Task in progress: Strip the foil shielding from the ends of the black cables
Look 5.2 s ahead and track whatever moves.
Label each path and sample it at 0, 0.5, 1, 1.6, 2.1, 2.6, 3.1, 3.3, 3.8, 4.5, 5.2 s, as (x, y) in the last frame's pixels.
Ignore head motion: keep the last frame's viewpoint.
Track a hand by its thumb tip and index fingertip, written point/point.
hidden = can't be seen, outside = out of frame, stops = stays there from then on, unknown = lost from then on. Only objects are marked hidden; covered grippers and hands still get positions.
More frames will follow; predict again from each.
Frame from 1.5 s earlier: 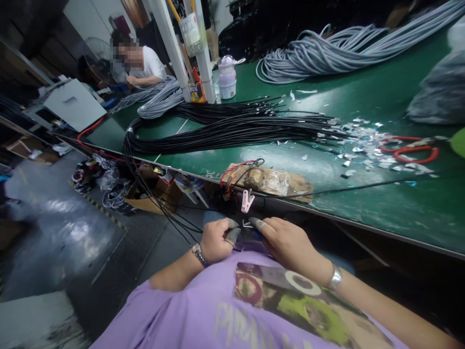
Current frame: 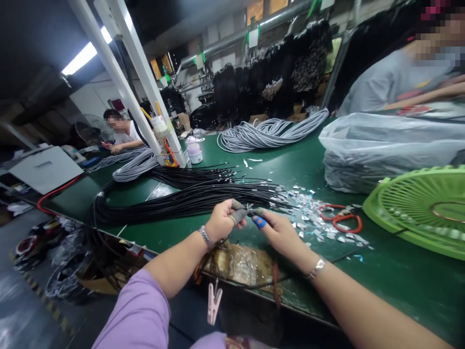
left hand: (252, 213)/(241, 213) (250, 212)/(241, 216) (248, 213)/(240, 216) (248, 214)/(240, 217) (244, 216)/(241, 216) (234, 215)/(237, 214) (246, 211)/(237, 219) (246, 211)/(238, 219) (248, 215)/(241, 223) (251, 220)/(243, 228) (241, 219)/(239, 221)
right hand: (252, 217)/(245, 220) (252, 216)/(244, 216) (251, 218)/(243, 218) (250, 218)/(241, 217) (250, 219)/(241, 219) (248, 216)/(248, 227) (250, 217)/(242, 221) (249, 218)/(243, 223) (250, 216)/(247, 219) (255, 217)/(248, 210) (258, 208)/(255, 210)

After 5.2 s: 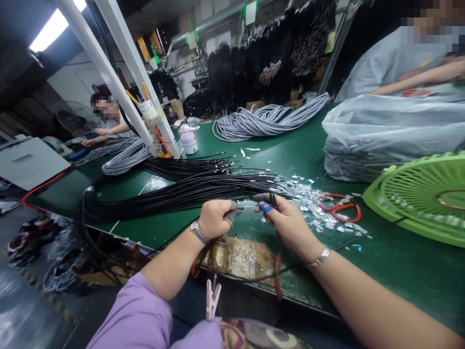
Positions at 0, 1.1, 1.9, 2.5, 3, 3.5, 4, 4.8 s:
left hand: (239, 212)/(237, 214) (250, 216)/(245, 222) (241, 214)/(242, 215) (252, 217)/(244, 227) (251, 216)/(241, 219) (251, 220)/(245, 223) (253, 218)/(243, 220) (252, 223)/(242, 226)
right hand: (257, 201)/(254, 202) (256, 205)/(261, 213) (250, 209)/(254, 215) (252, 213)/(254, 218) (252, 205)/(257, 216) (255, 211)/(258, 219) (251, 210)/(255, 215) (248, 215)/(249, 212)

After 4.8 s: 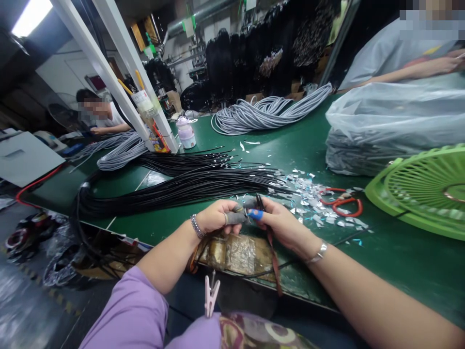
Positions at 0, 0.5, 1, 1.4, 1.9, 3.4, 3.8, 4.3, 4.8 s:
small bunch of black cables: (245, 212) (242, 206) (242, 208) (242, 207) (242, 206) (240, 204) stops
left hand: (252, 218)/(241, 222) (246, 211)/(239, 214) (247, 214)/(240, 215) (245, 212)/(239, 214) (247, 212)/(239, 214) (242, 206)/(237, 207) (244, 206)/(238, 208) (244, 202)/(237, 209) (240, 203)/(235, 206)

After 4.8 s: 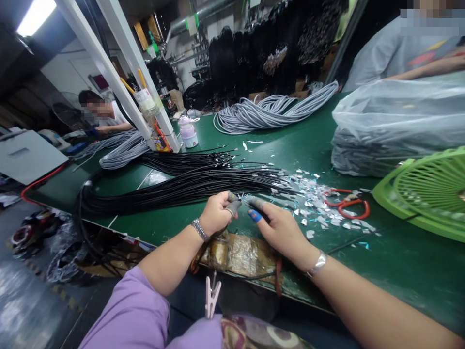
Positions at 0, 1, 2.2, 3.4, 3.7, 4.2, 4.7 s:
small bunch of black cables: (240, 203) (240, 203) (241, 204) (244, 208) (246, 209) stops
left hand: (242, 203)/(237, 206) (235, 212)/(236, 209) (247, 201)/(238, 208) (245, 210)/(241, 214) (251, 210)/(244, 217) (252, 214)/(248, 220) (251, 212)/(247, 220)

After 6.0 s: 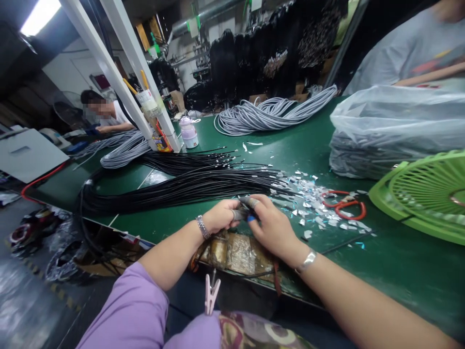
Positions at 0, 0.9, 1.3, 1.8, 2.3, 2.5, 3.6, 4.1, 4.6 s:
left hand: (256, 213)/(242, 217) (252, 211)/(243, 215) (251, 222)/(243, 222) (252, 213)/(243, 213) (253, 214)/(246, 214) (252, 219)/(246, 220) (251, 213)/(244, 215) (243, 214)/(241, 216) (239, 211)/(240, 214)
right hand: (251, 214)/(241, 201) (250, 208)/(245, 204) (246, 216)/(241, 208) (254, 210)/(249, 204) (255, 206)/(254, 207) (250, 205)/(252, 207) (254, 206)/(247, 190) (257, 211)/(246, 202) (256, 214)/(254, 213)

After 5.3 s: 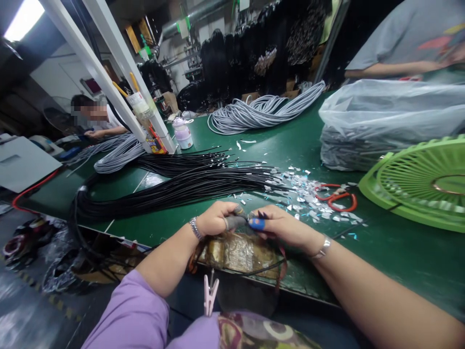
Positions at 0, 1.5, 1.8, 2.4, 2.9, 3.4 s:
small bunch of black cables: (245, 219) (240, 210) stops
left hand: (245, 223)/(239, 226) (248, 217)/(239, 218) (249, 213)/(239, 215) (247, 209)/(238, 213) (244, 204)/(234, 210) (248, 211)/(238, 214)
right hand: (248, 223)/(260, 234) (245, 207)/(247, 212) (252, 197)/(248, 198) (247, 202)/(244, 199) (251, 202)/(246, 197) (245, 205)/(241, 205)

